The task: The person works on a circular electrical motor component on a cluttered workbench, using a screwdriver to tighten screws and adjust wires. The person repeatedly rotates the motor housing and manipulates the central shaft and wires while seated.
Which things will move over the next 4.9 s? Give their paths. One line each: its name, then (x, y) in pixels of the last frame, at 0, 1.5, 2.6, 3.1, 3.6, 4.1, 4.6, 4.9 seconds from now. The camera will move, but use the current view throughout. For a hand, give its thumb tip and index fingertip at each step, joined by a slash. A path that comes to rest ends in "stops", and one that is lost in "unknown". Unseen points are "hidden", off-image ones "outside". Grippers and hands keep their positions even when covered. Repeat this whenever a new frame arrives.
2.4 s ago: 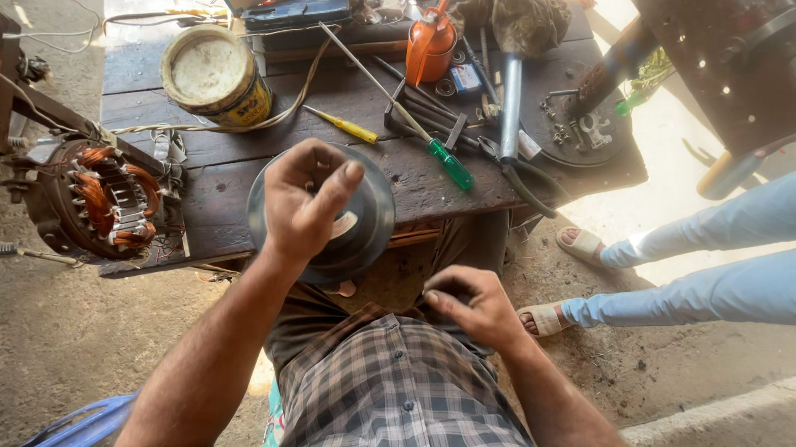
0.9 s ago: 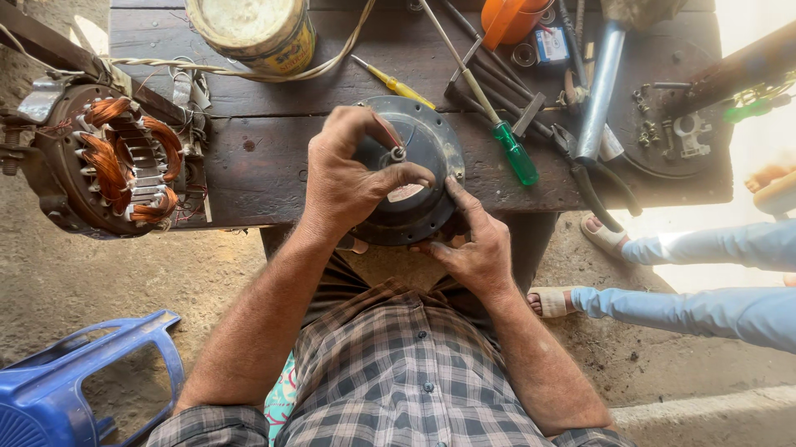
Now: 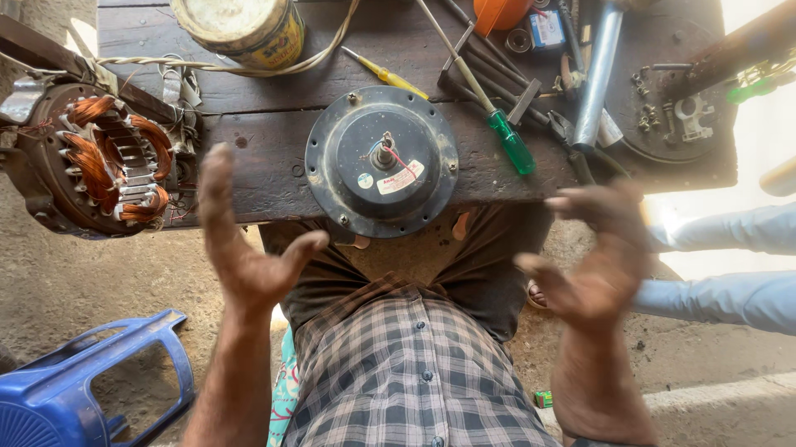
long green-handled screwdriver: (470, 78) (470, 78) (470, 78) (470, 78) (472, 94) (648, 214) (624, 194) (625, 176)
left hand: (320, 244)/(221, 166) (402, 154)/(409, 129) (396, 164)/(396, 140) (406, 174)/(381, 128) (421, 203)/(380, 105) (420, 199)/(396, 138) (422, 203)/(398, 141) (423, 201)/(401, 142)
right hand: (520, 258)/(576, 199) (503, 284)/(536, 239) (475, 189)/(486, 173) (497, 178)/(511, 168) (511, 157)/(529, 139) outside/(775, 165) outside/(776, 193) outside/(781, 181)

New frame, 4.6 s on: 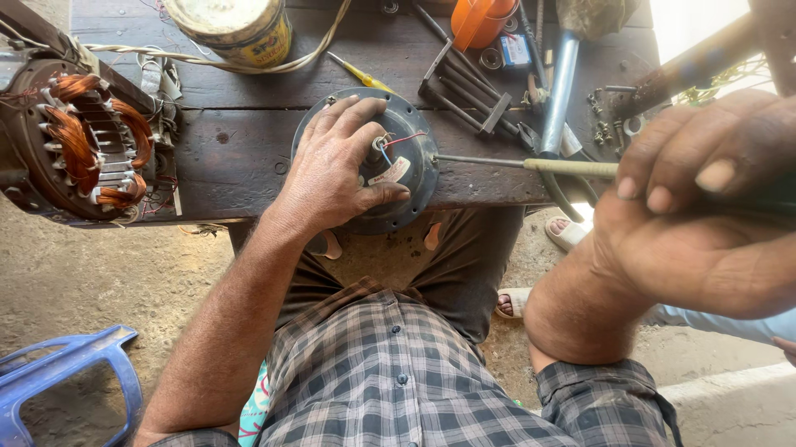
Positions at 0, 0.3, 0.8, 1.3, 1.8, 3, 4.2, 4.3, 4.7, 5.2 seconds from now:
round dark grey fan motor: (366, 160) (368, 158) (373, 160) (369, 142) (359, 159) (365, 173) (364, 148) (361, 152) (365, 166) (368, 171)
long green-handled screwdriver: (597, 170) (598, 158) (689, 24) outside (580, 51) (577, 173) (559, 80) (559, 77) (637, 138) (523, 151)
left hand: (407, 202)/(386, 143) (408, 201)/(388, 144) (408, 188)/(392, 147) (395, 153)/(392, 141) (391, 152)/(376, 142) (401, 230)/(375, 139) (398, 209)/(380, 125) (397, 210)/(378, 126) (404, 205)/(366, 138) (380, 162)/(377, 146)
right hand: outside/(717, 183) outside/(721, 173) outside/(697, 120) outside/(776, 27) outside outside/(766, 113) unknown

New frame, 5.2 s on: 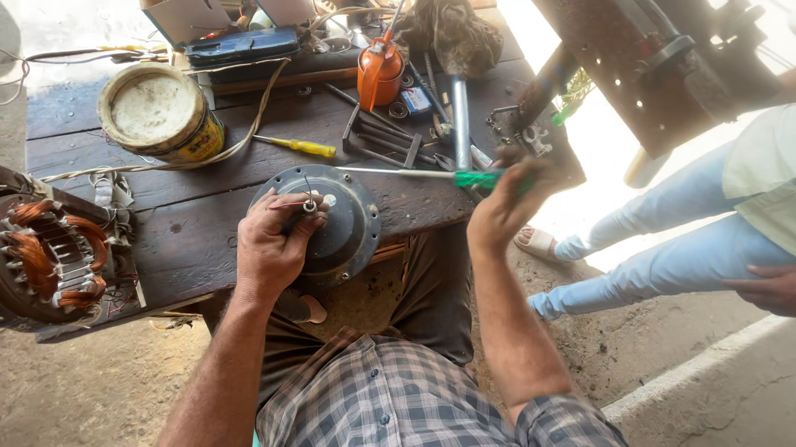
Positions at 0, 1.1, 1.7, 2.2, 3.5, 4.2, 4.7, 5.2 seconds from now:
round dark grey fan motor: (315, 225) (310, 237) (456, 342) (449, 353) (286, 285) (268, 233) (213, 232) (275, 228)
long green-handled screwdriver: (435, 175) (343, 176) stops
left hand: (323, 214)/(317, 202) (360, 204)/(347, 204) (450, 369)/(430, 357) (395, 280)/(413, 284) (303, 255)/(305, 263) (315, 192)/(312, 199) (258, 376)/(87, 224) (283, 227)/(279, 200)
right hand: (519, 168)/(527, 156) (367, 341)/(365, 312) (390, 290)/(370, 290) (359, 271)/(343, 269) (366, 284)/(353, 243) (332, 274)/(355, 187) (343, 356)/(372, 195) (321, 273)/(331, 200)

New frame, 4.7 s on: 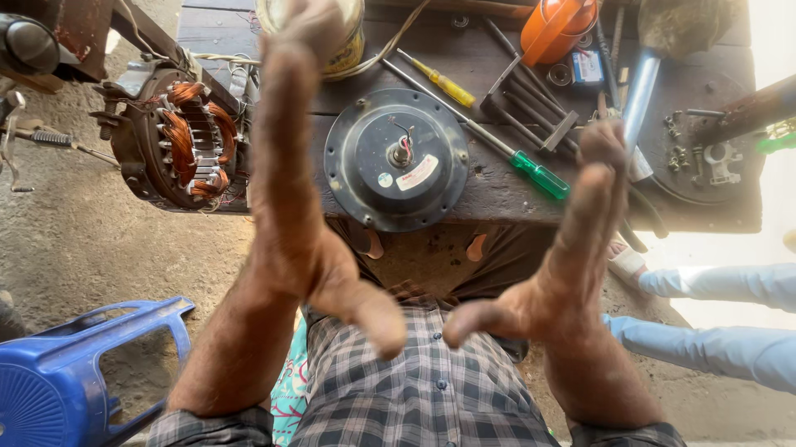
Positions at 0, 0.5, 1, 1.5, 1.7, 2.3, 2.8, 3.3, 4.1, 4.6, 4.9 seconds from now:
round dark grey fan motor: (396, 159) (396, 162) (394, 159) (395, 159) (395, 158) (394, 159) (404, 159) (434, 172) stops
small yellow tester screwdriver: (437, 78) (437, 78) (437, 78) (437, 78) (437, 78) (437, 78) (437, 78) (504, 21) (498, 189) (495, 177) (477, 183)
left hand: (379, 320)/(293, 111) (403, 163)/(409, 133) (405, 208)/(386, 90) (394, 159)/(403, 127) (397, 156)/(402, 138) (409, 163)/(396, 138) (404, 151)/(406, 142) (429, 161)/(439, 152) (437, 135)/(435, 133) (430, 164)/(431, 153) (429, 146)/(426, 138)
right hand: (451, 326)/(586, 175) (419, 222)/(454, 150) (417, 226)/(452, 156) (438, 216)/(464, 159) (486, 200)/(500, 182) (508, 198)/(521, 189) (463, 84)/(448, 62) (520, 63)/(529, 24) (469, 202)/(467, 193) (488, 189)/(480, 174) (473, 198)/(468, 184)

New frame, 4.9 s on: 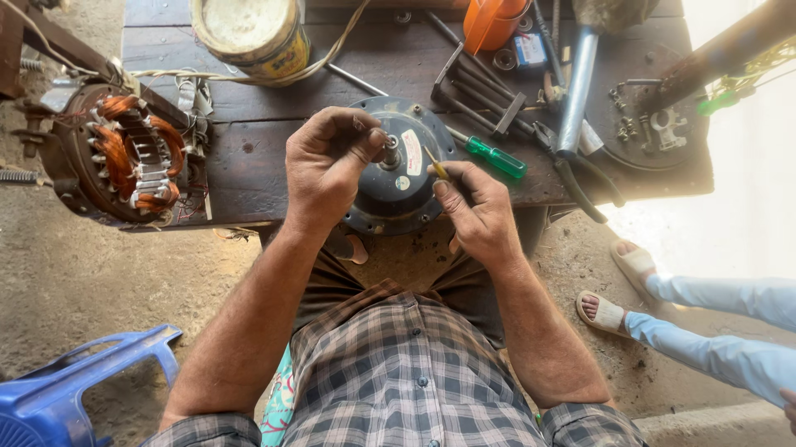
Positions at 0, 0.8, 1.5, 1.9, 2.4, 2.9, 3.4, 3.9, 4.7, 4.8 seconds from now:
round dark grey fan motor: (389, 165) (401, 163) (398, 166) (402, 163) (401, 160) (396, 161) (399, 160) (404, 158) (424, 162) (429, 164)
small yellow tester screwdriver: (439, 170) (445, 177) (449, 186) (469, 172) (453, 162) (440, 163) (435, 164) (436, 165) (464, 164) (468, 165)
left hand: (383, 137)/(379, 129) (383, 141)/(379, 129) (398, 149)/(396, 122) (392, 127)/(394, 120) (411, 153)/(403, 127) (393, 147)/(394, 135) (393, 135)/(383, 137) (403, 123)/(392, 129) (417, 130)/(418, 127) (424, 130)/(423, 123)
right hand: (438, 186)/(433, 173) (437, 189)/(435, 174) (442, 188)/(435, 173) (460, 184)/(451, 166) (444, 169)/(443, 150) (434, 171)/(442, 153) (430, 172)/(440, 155) (429, 174)/(442, 160) (451, 174)/(463, 159) (451, 174)/(463, 159)

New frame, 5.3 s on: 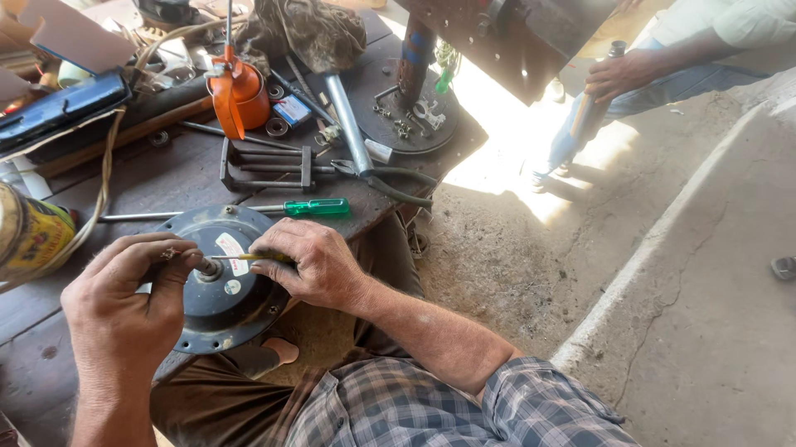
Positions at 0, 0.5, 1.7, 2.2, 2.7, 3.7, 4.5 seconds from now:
round dark grey fan motor: (218, 278) (217, 275) (217, 273) (213, 271) (214, 277) (209, 272) (178, 275)
small yellow tester screwdriver: (255, 257) (256, 256) hidden (257, 255) (253, 253) (237, 260) (266, 249)
right hand: (253, 273)/(253, 251) (252, 271)/(252, 250) (259, 262)/(253, 247) (258, 263)/(251, 247) (256, 260)/(250, 248) (242, 270)/(237, 255) (246, 287)/(247, 235)

